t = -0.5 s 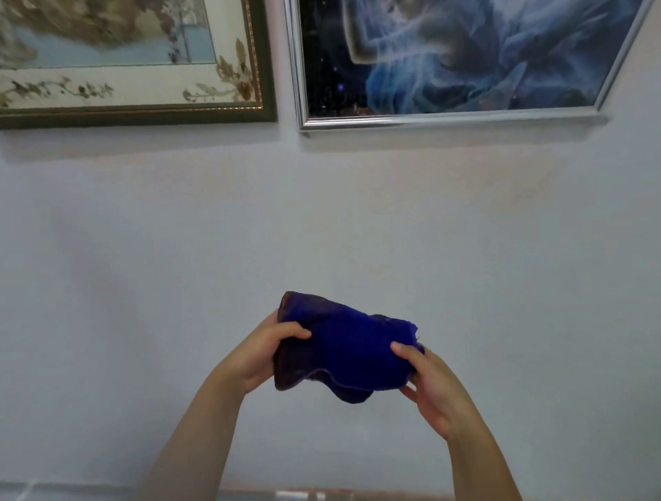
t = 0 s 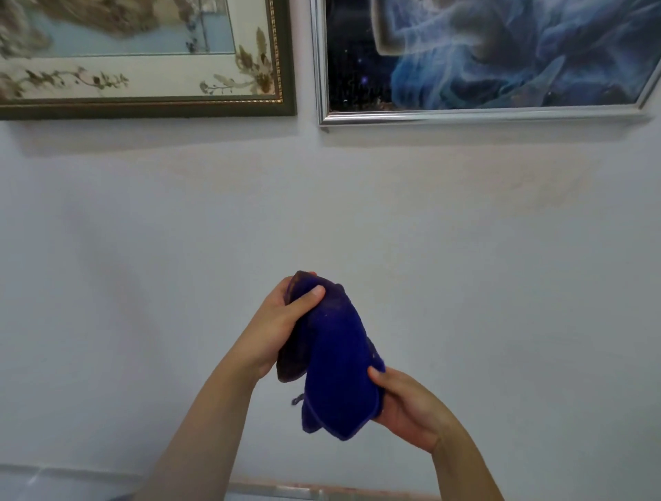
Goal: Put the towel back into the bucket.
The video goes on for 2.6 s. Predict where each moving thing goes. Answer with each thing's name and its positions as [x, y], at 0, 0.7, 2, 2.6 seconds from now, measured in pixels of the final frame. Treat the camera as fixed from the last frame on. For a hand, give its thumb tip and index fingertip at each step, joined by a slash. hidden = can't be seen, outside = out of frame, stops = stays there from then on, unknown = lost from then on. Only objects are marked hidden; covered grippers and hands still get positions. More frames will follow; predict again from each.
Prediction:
dark blue towel: [334, 356] [330, 355] outside outside
left hand: [323, 286]/[321, 273] [280, 318]/[292, 326] outside outside
right hand: [362, 366]/[349, 358] [385, 330]/[366, 327] outside outside

